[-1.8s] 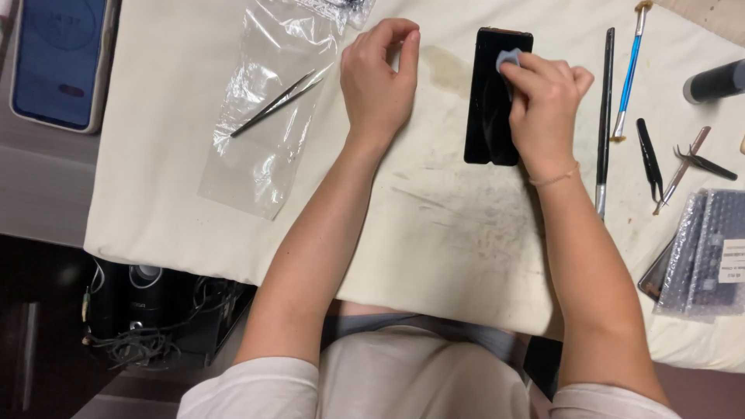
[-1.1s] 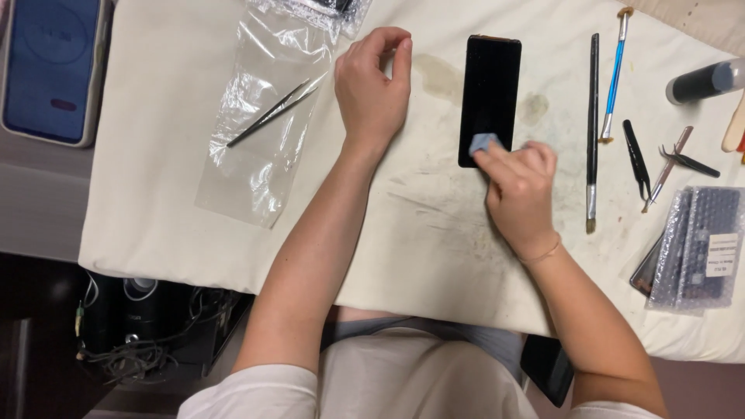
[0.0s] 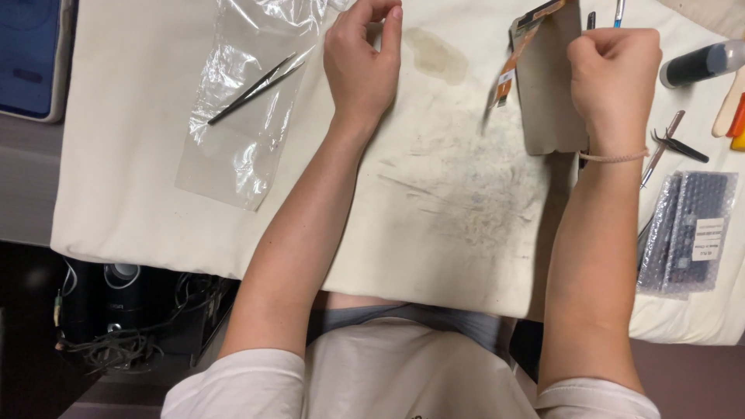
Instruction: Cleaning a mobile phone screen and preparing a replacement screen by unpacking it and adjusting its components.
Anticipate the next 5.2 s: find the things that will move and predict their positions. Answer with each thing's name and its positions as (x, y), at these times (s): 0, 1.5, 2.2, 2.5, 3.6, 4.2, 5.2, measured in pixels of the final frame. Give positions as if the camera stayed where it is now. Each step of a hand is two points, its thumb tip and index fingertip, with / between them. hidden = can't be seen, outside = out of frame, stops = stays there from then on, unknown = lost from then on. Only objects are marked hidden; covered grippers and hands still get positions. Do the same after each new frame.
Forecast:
black phone screen panel: (549, 77) (438, 92) (426, 108) (413, 111) (510, 88) (537, 52) (566, 2)
blue cleaning cloth: hidden (427, 112) (420, 152) (438, 153) hidden hidden (575, 162)
clear plastic sleeve: (242, 99) (242, 99) (242, 99) (242, 99) (242, 99) (256, 114) (192, 163)
left hand: (393, 12)/(399, 15) (372, 25)/(485, 24) (381, 31)/(463, 36) (369, 41)/(443, 36) (385, 10)/outside (295, 48)/outside (94, 53)/(110, 87)
right hand: (587, 61)/(612, 71) (386, 213)/(403, 98) (392, 218)/(419, 125) (402, 224)/(434, 133) (599, 123)/(528, 99) (629, 92)/(579, 54) (644, 51)/(605, 16)

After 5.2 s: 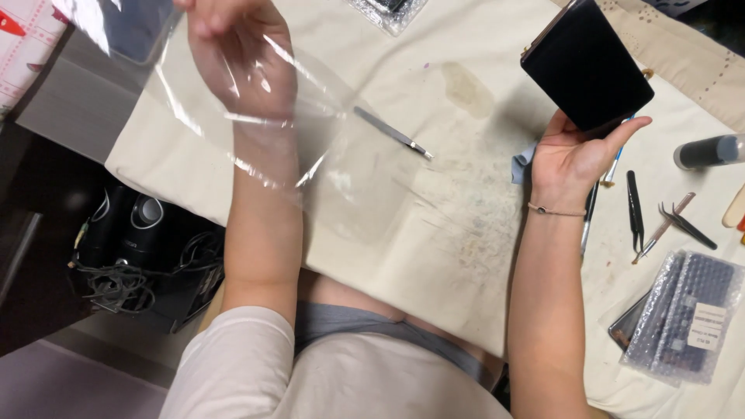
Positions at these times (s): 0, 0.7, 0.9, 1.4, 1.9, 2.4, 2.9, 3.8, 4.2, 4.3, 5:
black phone screen panel: (587, 68) (594, 69) (587, 70) (481, 133) (451, 170) (622, 100) (630, 95) (619, 106) (612, 105) stops
clear plastic sleeve: (239, 122) (431, 91) (426, 96) (460, 123) (434, 163) (447, 173) (446, 182) (446, 194) stops
left hand: (200, 6)/(201, 36) (411, 51)/(381, 62) (421, 75)/(408, 68) (462, 96)/(453, 37) (443, 65)/(459, 59) (469, 95)/(479, 89) (486, 109)/(498, 110) (494, 141)/(503, 140) (495, 149)/(512, 132) (497, 148)/(513, 132) (495, 139)/(513, 135)
right hand: (649, 120)/(621, 87) (666, 117)/(631, 84) (646, 108)/(615, 85) (548, 93)/(509, 86) (509, 107)/(492, 134) (738, 103)/(708, 69) outside/(736, 69) (738, 113)/(718, 68) (724, 101)/(687, 60) (725, 104)/(691, 66) (719, 102)/(680, 59)

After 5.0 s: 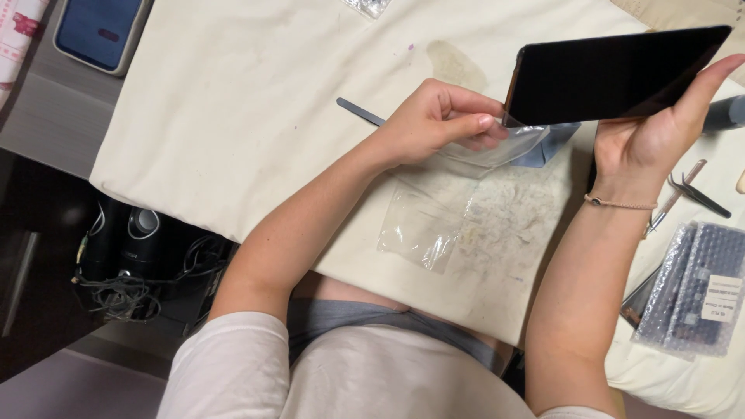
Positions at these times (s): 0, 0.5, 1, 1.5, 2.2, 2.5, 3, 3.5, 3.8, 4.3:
black phone screen panel: (615, 77) (602, 75) (608, 73) (601, 74) (599, 97) (596, 100) (495, 132) (478, 134) (498, 141) (517, 152)
clear plastic sleeve: (440, 190) (436, 189) (441, 183) (440, 184) (429, 182) (428, 182) (436, 181) (475, 136) (506, 132) (531, 140)
left hand: (491, 122)/(510, 115) (490, 119)/(509, 102) (493, 128)/(506, 98) (493, 125)/(508, 98) (485, 111)/(501, 126) (486, 106)/(474, 139) (490, 104)/(514, 109) (462, 82)/(496, 44) (477, 128)/(499, 99) (492, 127)/(502, 122)
right hand: (737, 62)/(691, 17) (725, 63)/(685, 11) (721, 62)/(681, 14) (717, 63)/(677, 14) (726, 75)/(701, 48) (726, 71)/(695, 33) (568, 86)/(546, 107) (537, 101)/(539, 100) (613, 101)/(602, 96) (599, 116)/(592, 126)

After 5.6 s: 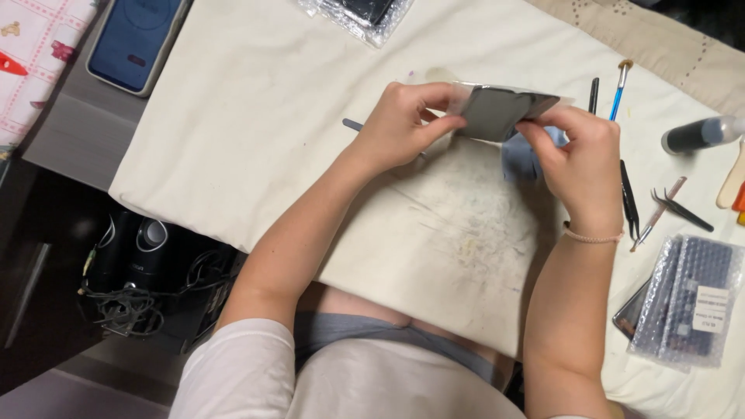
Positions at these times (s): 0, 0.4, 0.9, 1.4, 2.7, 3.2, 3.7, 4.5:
black phone screen panel: (501, 113) (507, 101) (502, 88) (428, 31) outside stops
clear plastic sleeve: (503, 113) (508, 100) (500, 87) (425, 34) outside stops
straight black tweezers: (355, 126) (355, 126) (355, 126) (355, 126) (408, 153) (310, 76) (303, 86) (303, 86)
bubble wrap pouch with white label: (695, 300) (695, 300) (695, 300) (695, 300) (695, 300) (700, 301) (701, 299) outside
left hand: (461, 119)/(472, 104) (467, 123)/(461, 116) (458, 110)/(463, 106) (417, 44)/(415, 40) (379, 145)/(391, 143) (303, 83)/(303, 75) (385, 108)/(376, 89) (405, 123)/(405, 109)
right hand: (527, 123)/(526, 125) (525, 112)/(532, 117) (516, 100)/(528, 122) (552, 99)/(523, 91) (683, 131)/(636, 113) (684, 311)/(739, 304) (699, 317)/(743, 312) outside

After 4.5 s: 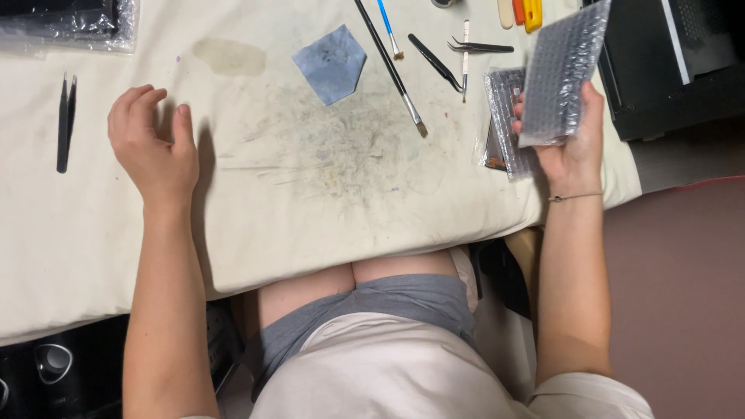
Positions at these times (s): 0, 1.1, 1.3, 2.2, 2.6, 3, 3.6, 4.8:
bubble wrap pouch with white label: (563, 74) (236, 96) (225, 98) (232, 98) (219, 94) (160, 85) (37, 95) (31, 135)
grey-backed replacement screen with flex cable: (563, 77) (237, 97) (230, 101) (240, 102) (229, 97) (230, 111) (233, 114) (261, 48)
left hand: (179, 107)/(166, 95) (246, 113)/(207, 48) (210, 95)/(196, 53) (208, 90)/(210, 58) (235, 102)/(206, 52) (153, 77)/(174, 51) (38, 74)/outside (196, 51)/(194, 37)
right hand: (583, 81)/(539, 71) (256, 135)/(252, 86) (281, 102)/(268, 78) (268, 118)/(259, 92) (270, 112)/(254, 91) (269, 115)/(251, 107) (271, 121)/(260, 112) (304, 84)/(270, 74)

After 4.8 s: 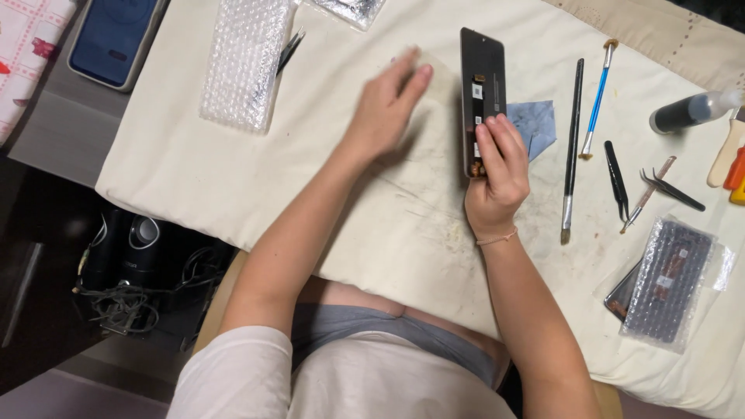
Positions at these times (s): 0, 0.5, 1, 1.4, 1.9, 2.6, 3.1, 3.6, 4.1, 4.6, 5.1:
grey-backed replacement screen with flex cable: (484, 102) (443, 83) (457, 102) (451, 114) (452, 123) (446, 142) (457, 137) (457, 128) stops
curved black tweezers: (616, 180) (616, 180) (616, 180) (619, 171) (691, 148) (605, 120) (733, 171) (706, 176) (518, 164) (506, 127) (493, 147)
curved black tweezers: (675, 192) (675, 192) (675, 192) (675, 192) (675, 192) (675, 192) (658, 183) (672, 178) (477, 152) (446, 138) (451, 143)
left hand: (423, 71)/(421, 50) (408, 59)/(469, 83) (443, 118)/(454, 82) (439, 127)/(440, 73) (446, 149)/(426, 104) (407, 102)/(435, 89) (443, 175)/(451, 106) (418, 101)/(409, 61) (470, 157)/(491, 126) (438, 137)/(433, 143) (436, 143)/(440, 150)
right hand: (496, 149)/(478, 130) (439, 153)/(452, 128) (631, 158)/(632, 151) (608, 186)/(616, 177) (684, 144)/(686, 155) (609, 143)/(611, 119) (681, 179)/(726, 157) (679, 187)/(704, 166) (480, 155)/(508, 170) (513, 138)/(508, 122) (496, 156)/(491, 144)

